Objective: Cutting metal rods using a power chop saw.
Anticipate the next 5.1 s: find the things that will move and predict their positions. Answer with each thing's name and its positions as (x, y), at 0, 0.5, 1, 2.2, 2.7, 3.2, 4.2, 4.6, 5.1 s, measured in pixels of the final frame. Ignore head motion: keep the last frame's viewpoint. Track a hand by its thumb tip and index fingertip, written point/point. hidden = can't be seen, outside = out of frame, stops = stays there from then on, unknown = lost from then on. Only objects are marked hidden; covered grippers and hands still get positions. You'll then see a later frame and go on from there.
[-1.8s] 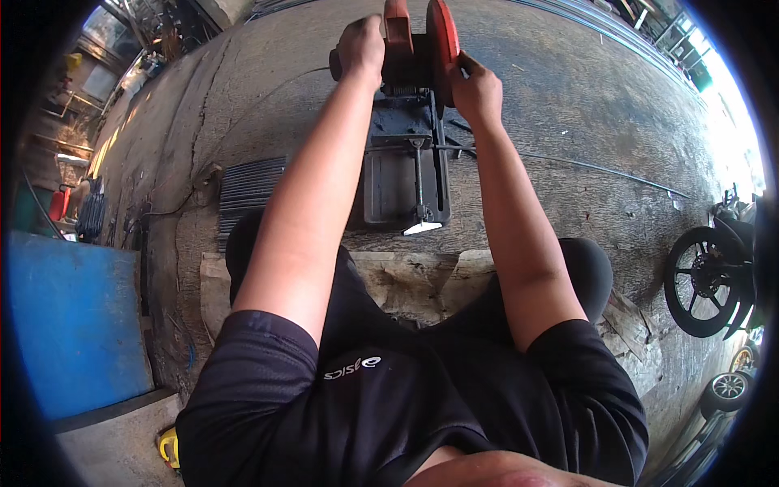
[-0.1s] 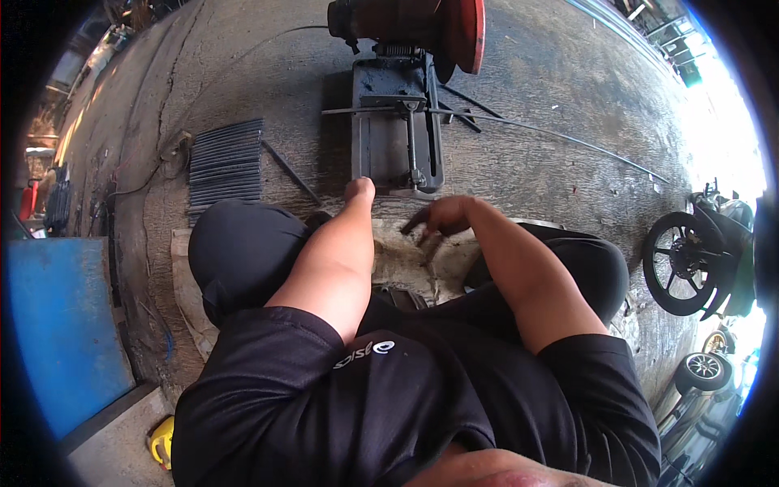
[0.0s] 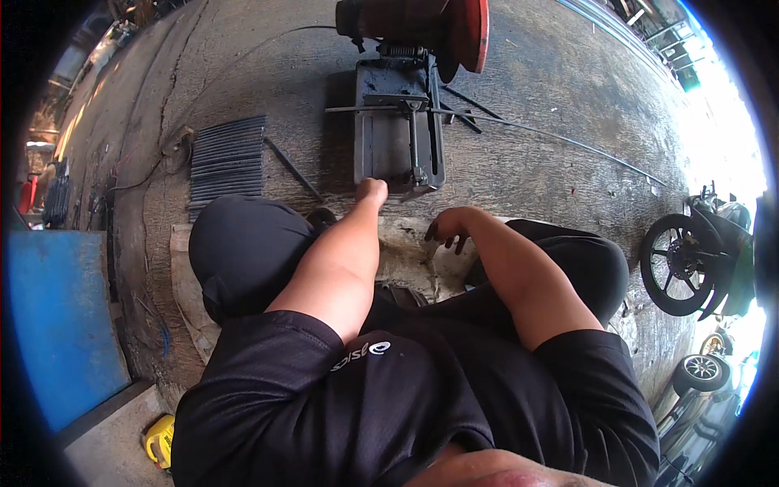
left hand: (377, 186)/(376, 192) (413, 188)/(401, 190) (401, 195)/(383, 195) (416, 181)/(408, 192) (381, 164)/(383, 180) (415, 194)/(404, 198) (417, 192)/(408, 191) (387, 181)/(381, 184) (424, 185)/(411, 192)
right hand: (439, 245)/(422, 242) (450, 230)/(450, 227) (431, 207)/(430, 204) (443, 214)/(440, 212) (436, 232)/(411, 226) (453, 221)/(451, 222) (452, 216)/(441, 211) (436, 207)/(428, 206) (451, 215)/(443, 212)

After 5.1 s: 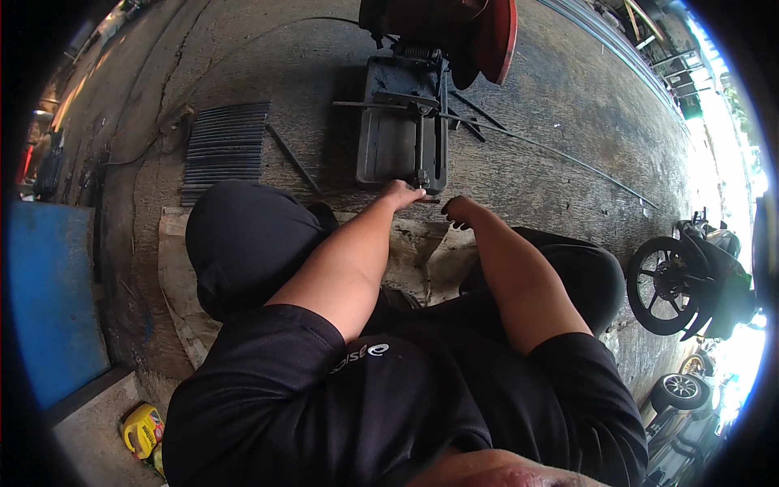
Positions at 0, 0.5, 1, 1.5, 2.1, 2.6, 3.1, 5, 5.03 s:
left hand: (425, 188)/(410, 194) (402, 165)/(394, 181) (415, 183)/(398, 190) (392, 165)/(386, 180) (416, 167)/(408, 176) (408, 204)/(393, 190) (392, 173)/(386, 180) (408, 179)/(398, 186) (403, 174)/(395, 183)
right hand: (448, 220)/(440, 216) (433, 218)/(415, 211) (450, 225)/(439, 219) (433, 233)/(418, 229) (445, 215)/(435, 211) (454, 217)/(453, 219) (441, 220)/(431, 219) (441, 213)/(436, 211) (439, 211)/(429, 207)

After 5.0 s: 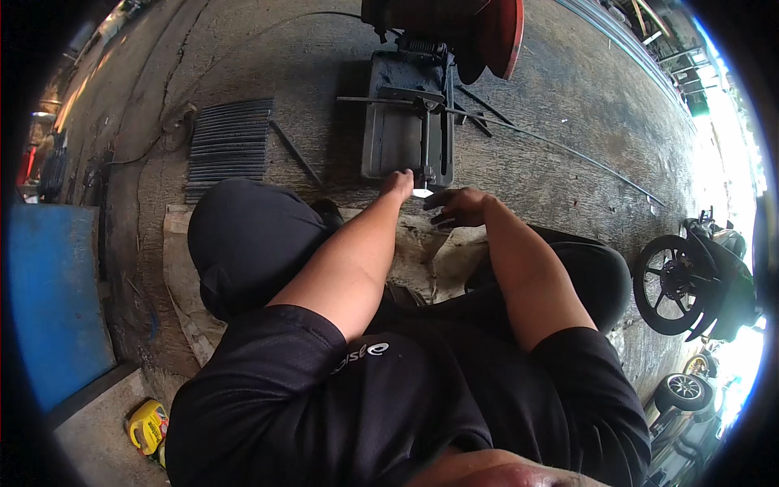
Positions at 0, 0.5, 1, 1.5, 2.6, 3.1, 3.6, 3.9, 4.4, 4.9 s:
short metal rod: (391, 101) (391, 101) (391, 101) (387, 107) (329, 88) (436, 68) (450, 82) (454, 89) (538, 97) (535, 119)
left hand: (409, 169)/(401, 179) (420, 177)/(408, 181) (391, 143)/(387, 147) (365, 109)/(360, 121) (320, 51)/(317, 61) outside outside/(517, 1) outside/(488, 9) outside outside
right hand: (445, 207)/(435, 203) (454, 211)/(446, 206) (406, 148)/(405, 149) (386, 111)/(386, 119) (326, 109)/(332, 102) (429, 111)/(421, 95) (438, 127)/(439, 107) (438, 125)/(442, 104) (542, 89)/(521, 92) (530, 100)/(524, 106)

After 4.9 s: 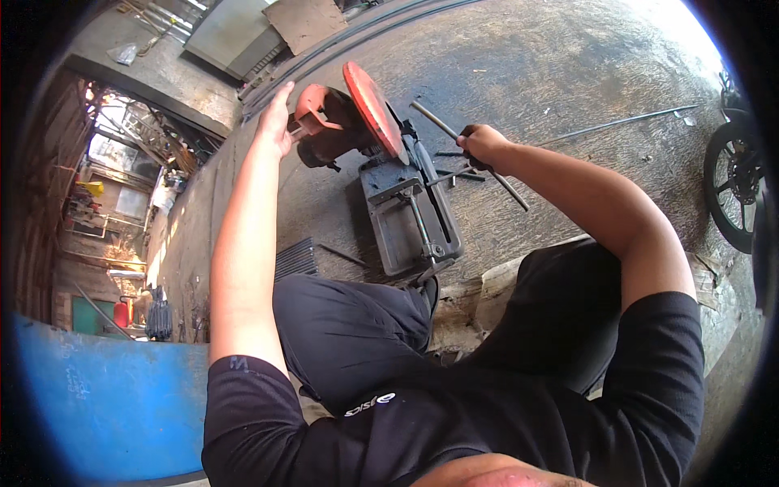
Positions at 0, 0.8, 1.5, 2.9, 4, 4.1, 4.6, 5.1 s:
short metal rod: (471, 152) (447, 199) (438, 202) stops
right hand: (456, 141)/(458, 147) (442, 187)/(441, 195) (429, 190)/(431, 197) stops

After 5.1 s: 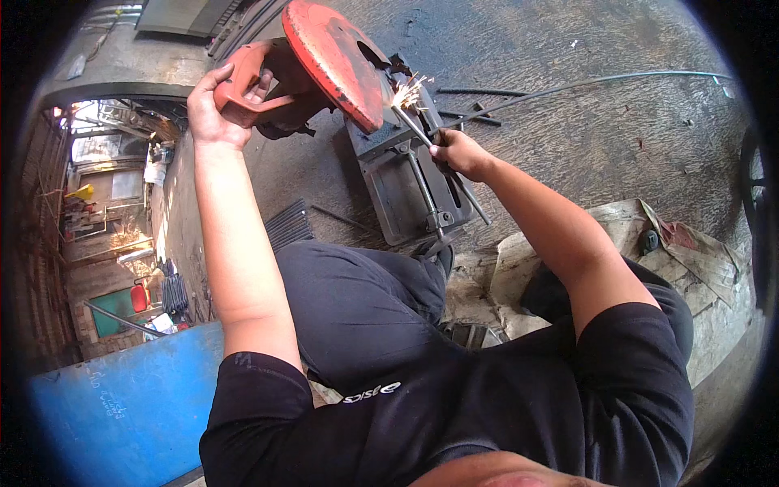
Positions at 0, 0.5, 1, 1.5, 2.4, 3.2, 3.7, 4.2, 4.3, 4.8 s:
short metal rod: (443, 162) (441, 163) (439, 166) (444, 169) (471, 94) (467, 81) stops
right hand: (430, 149)/(434, 153) (429, 148)/(433, 155) (428, 150)/(432, 157) (433, 151)/(432, 162) (442, 94)/(456, 90) (430, 90)/(439, 83) stops

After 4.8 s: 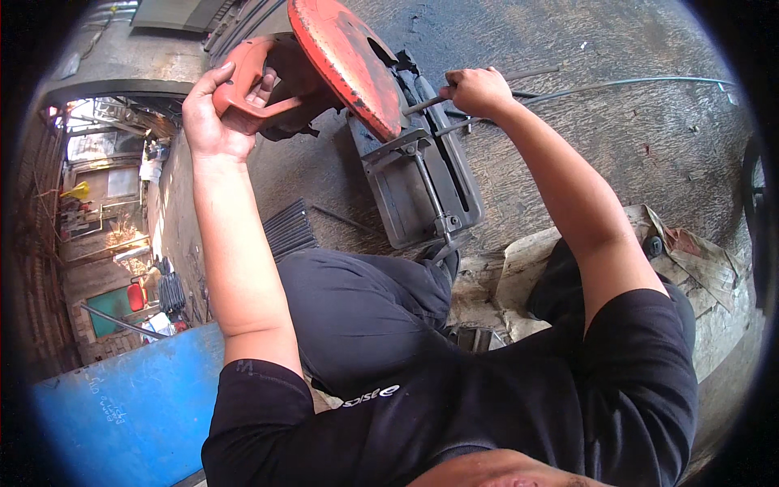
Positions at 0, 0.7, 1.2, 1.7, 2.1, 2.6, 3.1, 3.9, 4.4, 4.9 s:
short metal rod: (481, 84) (480, 82) (481, 83) (480, 83) (480, 84) (481, 83) (482, 82) (479, 84) (485, 77) (490, 99)
right hand: (444, 91)/(452, 85) (444, 90)/(450, 83) (442, 92)/(450, 84) (442, 92)/(450, 85) (442, 92)/(451, 87) (443, 93)/(448, 83) (443, 92)/(448, 81) (439, 91)/(449, 87) (447, 82)/(454, 76) (475, 87)/(485, 102)

